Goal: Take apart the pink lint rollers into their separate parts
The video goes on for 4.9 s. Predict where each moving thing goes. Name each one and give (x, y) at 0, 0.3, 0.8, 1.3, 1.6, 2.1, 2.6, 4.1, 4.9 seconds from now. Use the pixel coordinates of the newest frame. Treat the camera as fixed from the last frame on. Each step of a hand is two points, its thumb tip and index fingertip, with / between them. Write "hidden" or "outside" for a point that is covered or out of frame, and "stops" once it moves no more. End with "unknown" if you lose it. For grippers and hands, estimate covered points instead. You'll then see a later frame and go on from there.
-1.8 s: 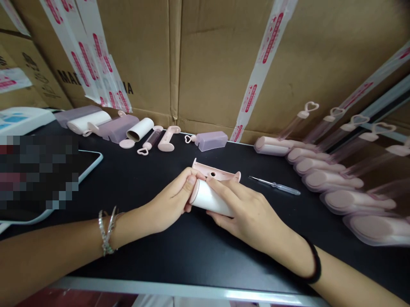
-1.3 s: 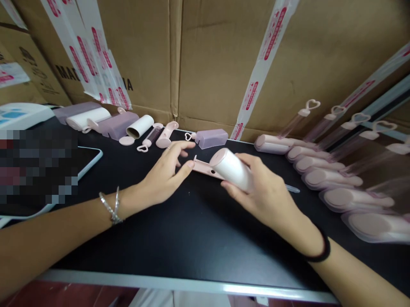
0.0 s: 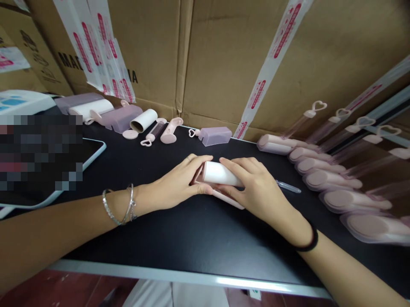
white lint roll: (223, 174) (217, 169) (208, 165) (212, 172) (191, 163) (205, 177) (206, 182) (243, 160) (214, 150)
pink roller frame: (219, 194) (212, 189) (210, 179) (222, 182) (216, 174) (221, 180) (223, 188) (209, 164) (212, 169)
small clear-handled screwdriver: (286, 186) (286, 186) (286, 186) (286, 186) (286, 186) (286, 186) (286, 186) (278, 187) hidden
left hand: (213, 190)/(214, 160) (212, 180)/(208, 158) (202, 177)/(196, 157) (207, 180)/(219, 171) (200, 176)/(208, 150) (207, 187)/(218, 167) (209, 191)/(227, 169) (201, 172)/(193, 173) (206, 165)/(197, 165)
right hand: (220, 186)/(219, 163) (221, 185)/(223, 157) (223, 178)/(222, 170) (216, 186)/(213, 174) (216, 183)/(217, 169) (212, 192)/(215, 171) (206, 201)/(209, 166) (230, 178)/(215, 173) (205, 163)/(202, 142)

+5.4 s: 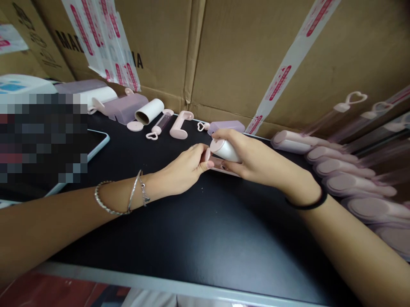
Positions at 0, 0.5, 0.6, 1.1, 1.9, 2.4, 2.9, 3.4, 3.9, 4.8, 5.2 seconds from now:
white lint roll: (227, 151) (229, 148) (228, 148) (226, 152) (225, 154) (224, 152) (224, 144) (227, 151) (217, 160) (229, 187) (228, 184)
pink roller frame: (222, 167) (221, 166) (221, 166) (218, 163) (227, 173) (203, 152) (206, 141) (220, 134) (211, 141) (213, 178) (212, 178)
left hand: (214, 161)/(209, 162) (213, 160)/(209, 157) (214, 161)/(209, 157) (212, 161)/(208, 157) (215, 155)/(219, 145) (225, 160)/(220, 145) (221, 168)/(223, 143) (213, 149)/(210, 139) (208, 150)/(209, 143) (220, 171)/(218, 180) (218, 168)/(215, 179)
right hand: (219, 165)/(211, 139) (223, 162)/(218, 139) (220, 162)/(217, 143) (231, 159)/(220, 150) (223, 165)/(210, 136) (213, 138)/(215, 124) (220, 126)/(224, 117) (237, 132)/(244, 132) (222, 150)/(226, 130) (222, 202)/(215, 177) (225, 186)/(215, 179)

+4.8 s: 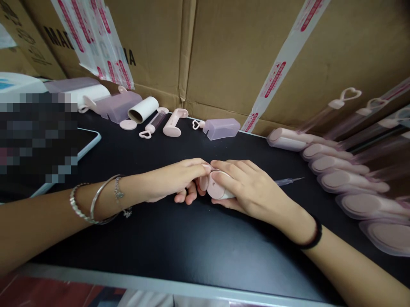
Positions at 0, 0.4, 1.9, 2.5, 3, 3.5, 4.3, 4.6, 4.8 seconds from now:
white lint roll: (221, 185) (220, 182) (217, 186) (218, 182) (229, 151) (210, 148) (214, 157) (217, 165) (217, 169)
pink roller frame: (205, 177) (205, 176) (203, 178) (206, 180) (213, 146) (193, 150) (198, 153) (198, 160) (199, 165)
translucent purple roller cover: (222, 128) (222, 128) (222, 128) (222, 128) (222, 128) (228, 132) (233, 152) (222, 160) (222, 164)
left hand: (212, 170)/(211, 179) (211, 167)/(208, 177) (205, 173)/(205, 180) (211, 164)/(209, 177) (213, 168)/(210, 171) (210, 166)/(209, 146) (212, 172)/(213, 153) (213, 182)/(212, 163) (218, 203)/(216, 158)
right hand: (214, 201)/(208, 176) (218, 185)/(207, 178) (217, 185)/(203, 179) (209, 194)/(207, 160) (248, 155)/(232, 151) (228, 140)/(226, 125) (235, 163)/(236, 137) (222, 179)/(229, 145) (216, 186)/(223, 149)

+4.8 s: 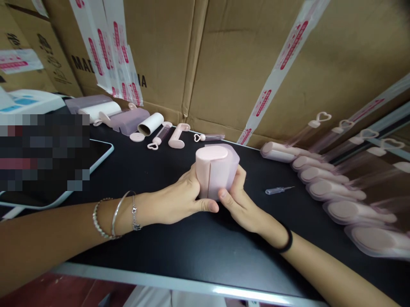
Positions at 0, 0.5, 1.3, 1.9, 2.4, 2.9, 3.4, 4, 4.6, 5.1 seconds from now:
white lint roll: (219, 177) (224, 169) (241, 160) (220, 182) (198, 180) (187, 161) (190, 168) (188, 172) (187, 160) (254, 153)
pink roller frame: (204, 173) (210, 169) (228, 159) (219, 196) (197, 195) (203, 164) (206, 171) (205, 174) (205, 156) (254, 146)
translucent purple roller cover: (224, 172) (225, 169) (242, 160) (221, 181) (200, 178) (185, 161) (189, 168) (187, 172) (185, 161) (254, 156)
clear handle with heart loop: (160, 135) (160, 135) (162, 135) (224, 164) (270, 154) (230, 171) (229, 180) (230, 181) (241, 150) (304, 135)
left hand: (220, 206)/(217, 168) (222, 208)/(220, 161) (169, 148)/(167, 145) (214, 175)/(219, 149) (204, 194)/(202, 157) (203, 156)/(198, 144) (208, 170)/(201, 148) (211, 171)/(201, 151) (205, 150)/(192, 134) (207, 177)/(195, 145)
right hand: (218, 191)/(224, 160) (226, 167)/(219, 166) (241, 159)/(233, 159) (226, 181)/(217, 162) (259, 152)/(254, 155) (232, 179)/(225, 172) (227, 187)/(229, 182) (227, 190)/(233, 185) (223, 195)/(228, 174) (272, 144)/(270, 148)

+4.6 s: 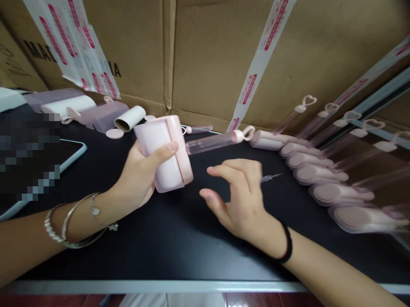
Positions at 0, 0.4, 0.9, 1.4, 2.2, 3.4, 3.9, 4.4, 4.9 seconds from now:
white lint roll: (160, 156) (239, 143) (271, 148) stops
pink roller frame: (180, 150) (239, 136) (272, 142) stops
translucent purple roller cover: (158, 157) (239, 147) (271, 151) stops
clear handle with heart loop: (218, 141) (286, 120) (305, 126) (303, 122) stops
white lint roll: (130, 119) (130, 119) (130, 119) (130, 119) (129, 118) (194, 146) (204, 166) (220, 158) (208, 166)
round pink end cap: (115, 133) (115, 133) (115, 133) (115, 133) (115, 133) (115, 133) (115, 133) (128, 148) (170, 157)
round pink end cap: (150, 118) (150, 118) (150, 118) (150, 118) (145, 119) (222, 146) (236, 164) hidden hidden
left hand: (180, 144)/(169, 126) (189, 172)/(177, 139) (168, 142)/(163, 127) unknown
right hand: (202, 190)/(206, 168) (257, 133)/(256, 137) (280, 140)/(293, 134) (218, 123)/(210, 116) (144, 127)/(147, 119) (220, 156)/(220, 134) (208, 189)/(235, 141) (230, 165)/(240, 146) (217, 177)/(229, 160)

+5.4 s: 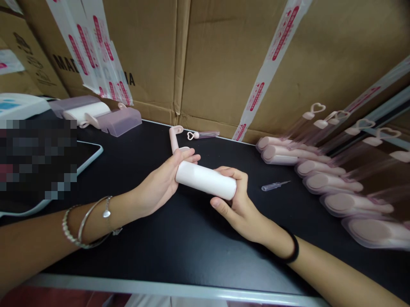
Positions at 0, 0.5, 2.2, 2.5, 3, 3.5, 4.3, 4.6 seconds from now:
white lint roll: (206, 180) (211, 176) (212, 191) (199, 200) (234, 160) (226, 163) (215, 171) (220, 171)
round pink end cap: (179, 171) (182, 173) (177, 178) (165, 196) (205, 147) (197, 147) (190, 166) (195, 171)
pink roller frame: (176, 140) (176, 140) (204, 159) (210, 174) (227, 210) (226, 235) (202, 179) (193, 172)
left hand: (184, 149)/(196, 152) (203, 180)/(202, 155) (194, 179)/(203, 162) (192, 176)/(200, 156) (199, 192)/(207, 177) (212, 207)/(218, 182) (196, 178)/(192, 171) (195, 181)/(199, 166)
right hand: (213, 201)/(222, 175) (218, 190)/(222, 166) (227, 217)/(229, 181) (212, 218)/(211, 192) (245, 174)/(239, 157) (241, 178)/(235, 159) (223, 182)/(221, 163) (227, 181)/(223, 162)

